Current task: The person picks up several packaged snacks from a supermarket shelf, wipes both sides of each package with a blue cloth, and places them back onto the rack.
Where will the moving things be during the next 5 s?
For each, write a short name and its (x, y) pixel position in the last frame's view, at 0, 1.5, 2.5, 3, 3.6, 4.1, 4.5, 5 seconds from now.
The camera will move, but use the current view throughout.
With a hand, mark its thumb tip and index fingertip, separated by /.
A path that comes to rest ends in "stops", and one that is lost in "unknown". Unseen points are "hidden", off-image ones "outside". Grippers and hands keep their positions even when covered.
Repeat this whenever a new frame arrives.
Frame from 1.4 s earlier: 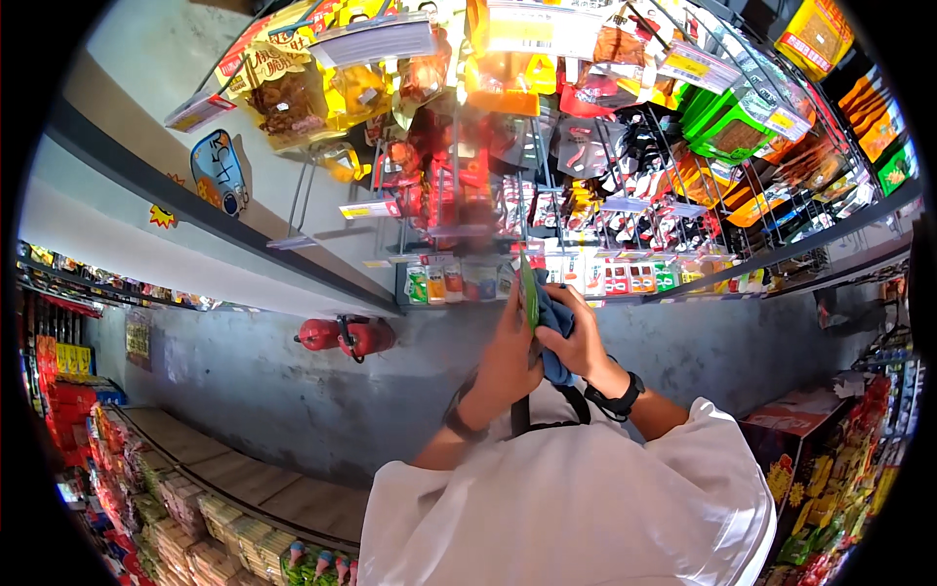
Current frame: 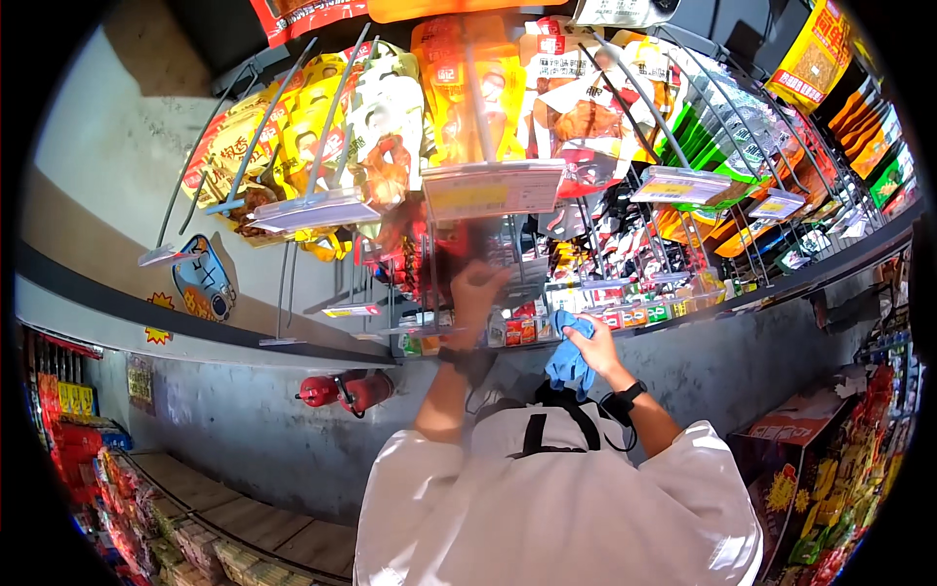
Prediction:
blue cloth: (571, 356) (603, 330) (584, 386) (529, 380) (509, 385) (501, 389) stops
left hand: (508, 271)/(501, 272) (522, 290)/(516, 281) (488, 418)/(481, 409) (453, 330)/(446, 324) (438, 294)/(409, 290) (427, 283)/(406, 276) (421, 296)/(405, 288) (429, 298)/(409, 295)
right hand: (567, 327)/(569, 319) (599, 317)/(598, 307) (581, 383)/(582, 367) (531, 385)/(526, 370) (515, 392)/(507, 378) (507, 398)/(499, 384) stops

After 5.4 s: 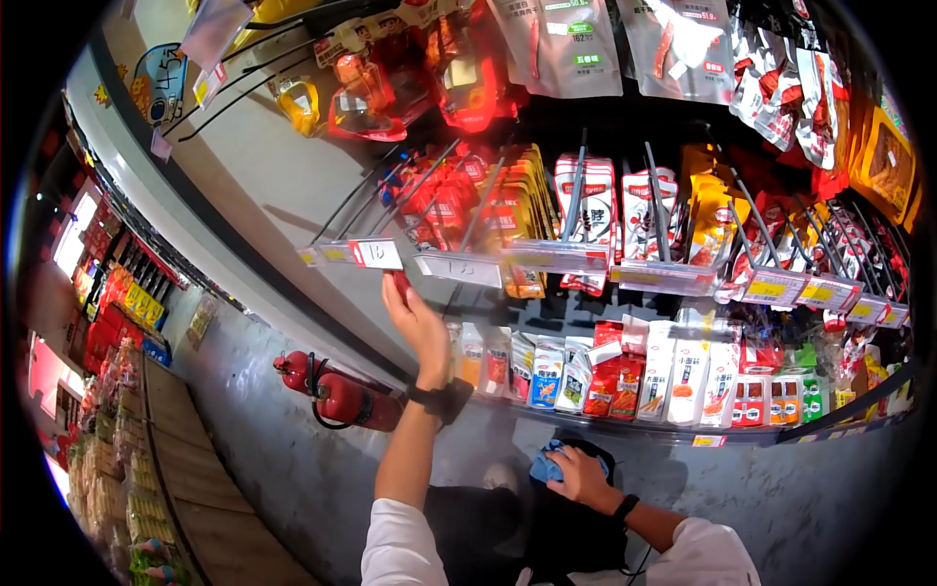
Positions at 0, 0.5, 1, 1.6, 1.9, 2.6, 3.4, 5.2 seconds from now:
blue cloth: (549, 464) (601, 412) (612, 377) (580, 402) (548, 445) (551, 423) (561, 420) (562, 444)
narrow red snack packet: (401, 284) (527, 392) (577, 431) (557, 420) (527, 381) (545, 394) (549, 391) (547, 408)
left hand: (405, 291)/(387, 269) (512, 374)/(513, 350) (574, 419)/(593, 395) (553, 410)/(570, 386) (515, 381)/(557, 372) (529, 396)/(575, 394) (535, 402)/(571, 389) (536, 407)/(577, 404)
right hand: (550, 481)/(549, 454) (588, 435)/(601, 396) (590, 411)/(600, 371) (563, 430)/(575, 394) (540, 470)/(542, 435) (535, 451)/(538, 418) (551, 442)/(555, 410) (554, 466)/(558, 435)

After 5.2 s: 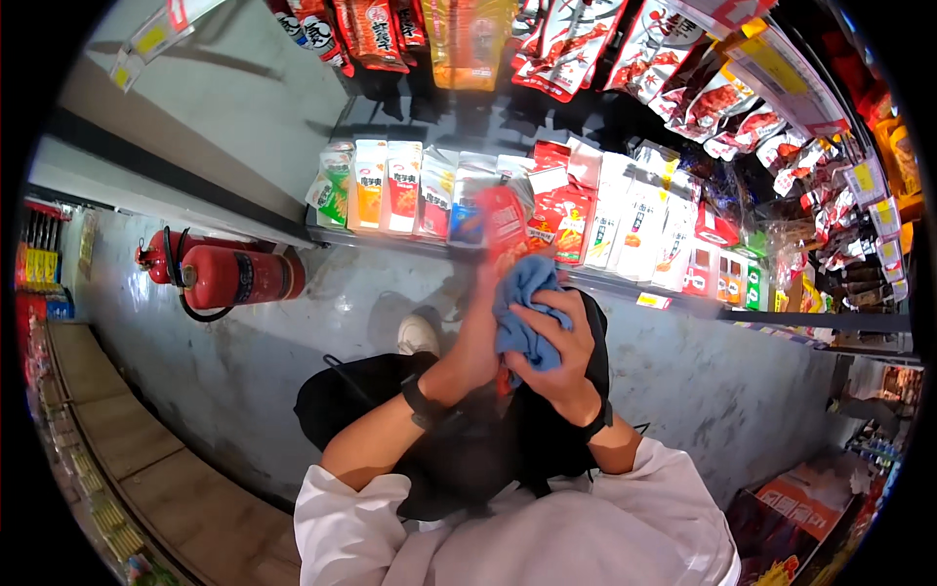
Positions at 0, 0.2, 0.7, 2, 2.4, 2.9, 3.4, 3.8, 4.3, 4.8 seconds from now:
blue cloth: (529, 311) (547, 280) (530, 311) (547, 332) (559, 333) (559, 334) (563, 342) (566, 355) (575, 379) (568, 383)
narrow red snack packet: (504, 256) (509, 272) (491, 268) (336, 66) (329, 6) outside (396, 20) stops
left hand: (491, 256)/(545, 250) (481, 287)/(532, 269) (482, 304)/(538, 261) (283, 20)/(289, 18) outside outside (364, 127)/(372, 127) (509, 217)/(512, 209) (562, 245)/(563, 223) (567, 218)/(571, 189)
right hand: (516, 343)/(525, 299) (534, 303)/(541, 258) (494, 351)/(513, 303) (545, 317)/(552, 300) (557, 319)/(566, 303) (559, 321)/(568, 306) (560, 333)/(568, 311) (563, 350)/(572, 328) (566, 385)/(577, 361) (561, 396)/(567, 369)

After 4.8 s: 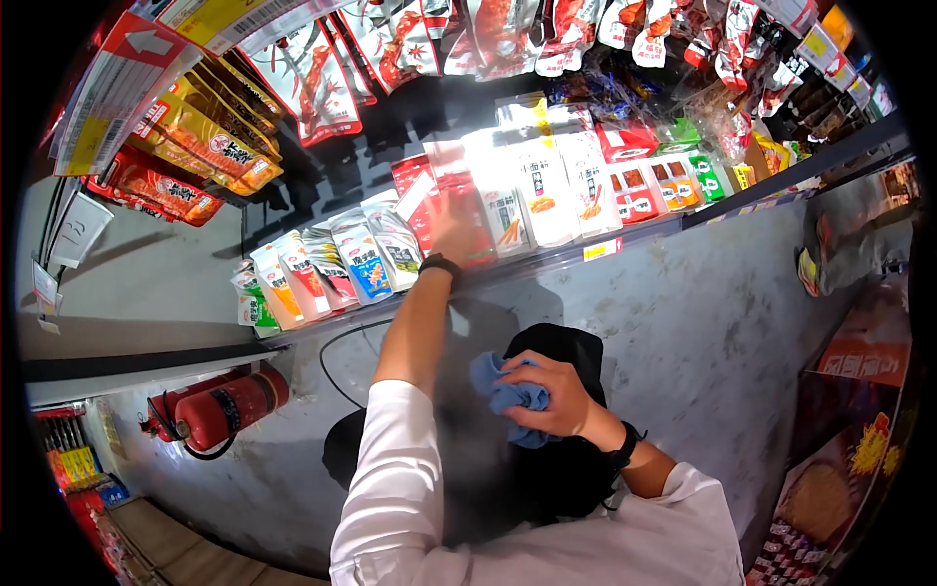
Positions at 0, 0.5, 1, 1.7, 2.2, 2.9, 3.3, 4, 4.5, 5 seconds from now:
blue cloth: (512, 396) (513, 387) (507, 382) (513, 377) (503, 347) (487, 280) (439, 288) (450, 315) (454, 311) (432, 342)
red snack pouch with green edge: (468, 223) (472, 221) (471, 221) (470, 217) (430, 221) (380, 291) (383, 289) (397, 309) (401, 314) (376, 307)
left hand: (477, 218)/(466, 189) (471, 202)/(470, 192) (473, 215)/(471, 211) (490, 237)/(488, 215) (425, 196)/(439, 182) (382, 274)/(400, 249) (386, 287)/(426, 262) (390, 304)/(431, 278) (406, 319)/(413, 285) (378, 330)/(397, 283)
right hand: (512, 411)/(505, 382) (513, 400)/(504, 371) (500, 389)/(497, 362) (497, 377)/(496, 350) (493, 329)/(493, 311) (484, 276)/(492, 253) (436, 337)/(423, 293) (428, 357)/(443, 303) (442, 340)/(446, 296) (425, 387)/(421, 333)

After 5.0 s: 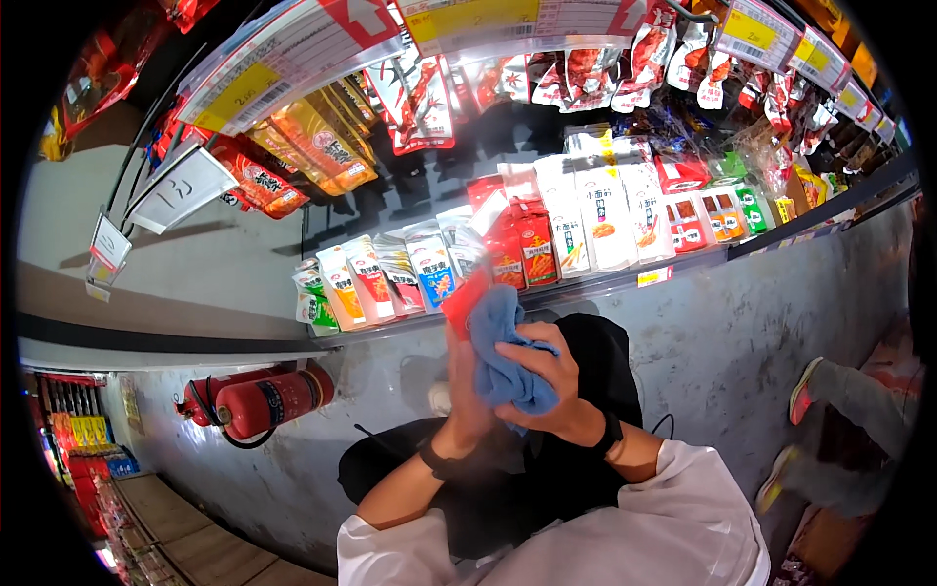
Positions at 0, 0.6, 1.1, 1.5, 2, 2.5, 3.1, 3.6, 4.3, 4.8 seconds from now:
blue cloth: (509, 352) (506, 359) (515, 344) (551, 344) (568, 343) (555, 331) (567, 313) (539, 363) (594, 360) (610, 381)
red snack pouch with green edge: (468, 315) (462, 328) (469, 330) (458, 322) (503, 310) (516, 331) (523, 340) (507, 337) (508, 266) (529, 242)
left hand: (459, 337)/(474, 295) (459, 341)/(469, 287) (479, 343)/(464, 290) (435, 306)/(444, 279) (488, 283)/(484, 257) (516, 318)/(529, 269) (522, 327)/(534, 277) (502, 314)/(513, 266) (517, 250)/(504, 233) (540, 241)/(529, 245)
right hand: (496, 394)/(503, 342) (497, 397)/(498, 352) (500, 372)/(508, 325) (541, 363)/(549, 328) (562, 359)/(564, 319) (525, 360)/(549, 313) (540, 337)/(559, 298) (528, 401)/(528, 355) (603, 371)/(604, 331) (620, 396)/(618, 358)

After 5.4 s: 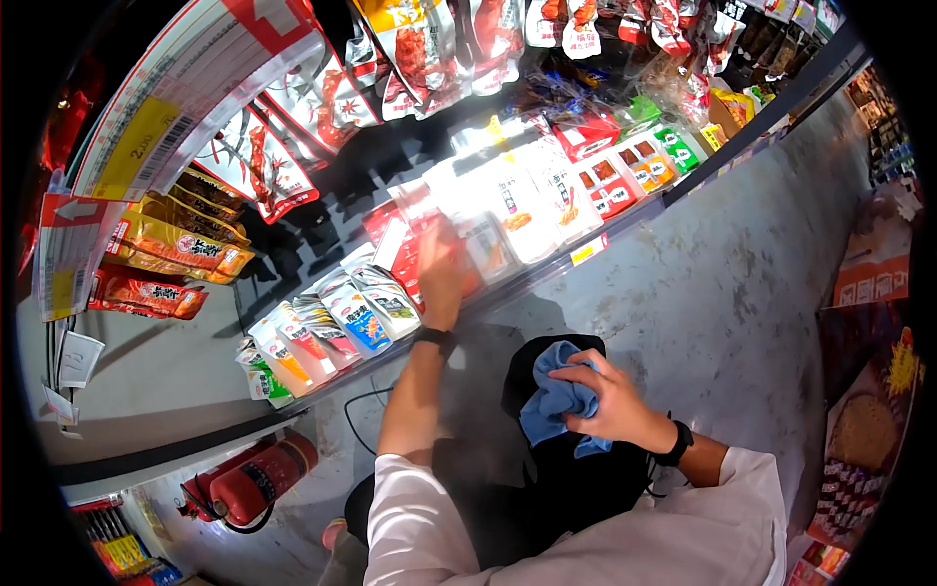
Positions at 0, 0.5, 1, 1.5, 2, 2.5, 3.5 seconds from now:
blue cloth: (559, 396) (588, 399) (585, 395) (569, 382) (572, 344) (569, 309) (516, 256)
white snack pouch: (485, 239) (485, 239) (485, 239) (478, 234) (510, 272) (521, 241) (533, 323)
left hand: (460, 242)/(452, 220) (491, 235)/(479, 216) (498, 228)/(500, 212) (487, 254)/(492, 243) (505, 246)/(507, 222) (488, 238)/(489, 179) (500, 260)/(547, 236)
right hand: (571, 416)/(557, 373) (596, 417)/(590, 376) (592, 414)/(591, 375) (581, 394)/(572, 351) (579, 344)/(568, 305) (575, 291)/(566, 250) (517, 294)/(509, 255)

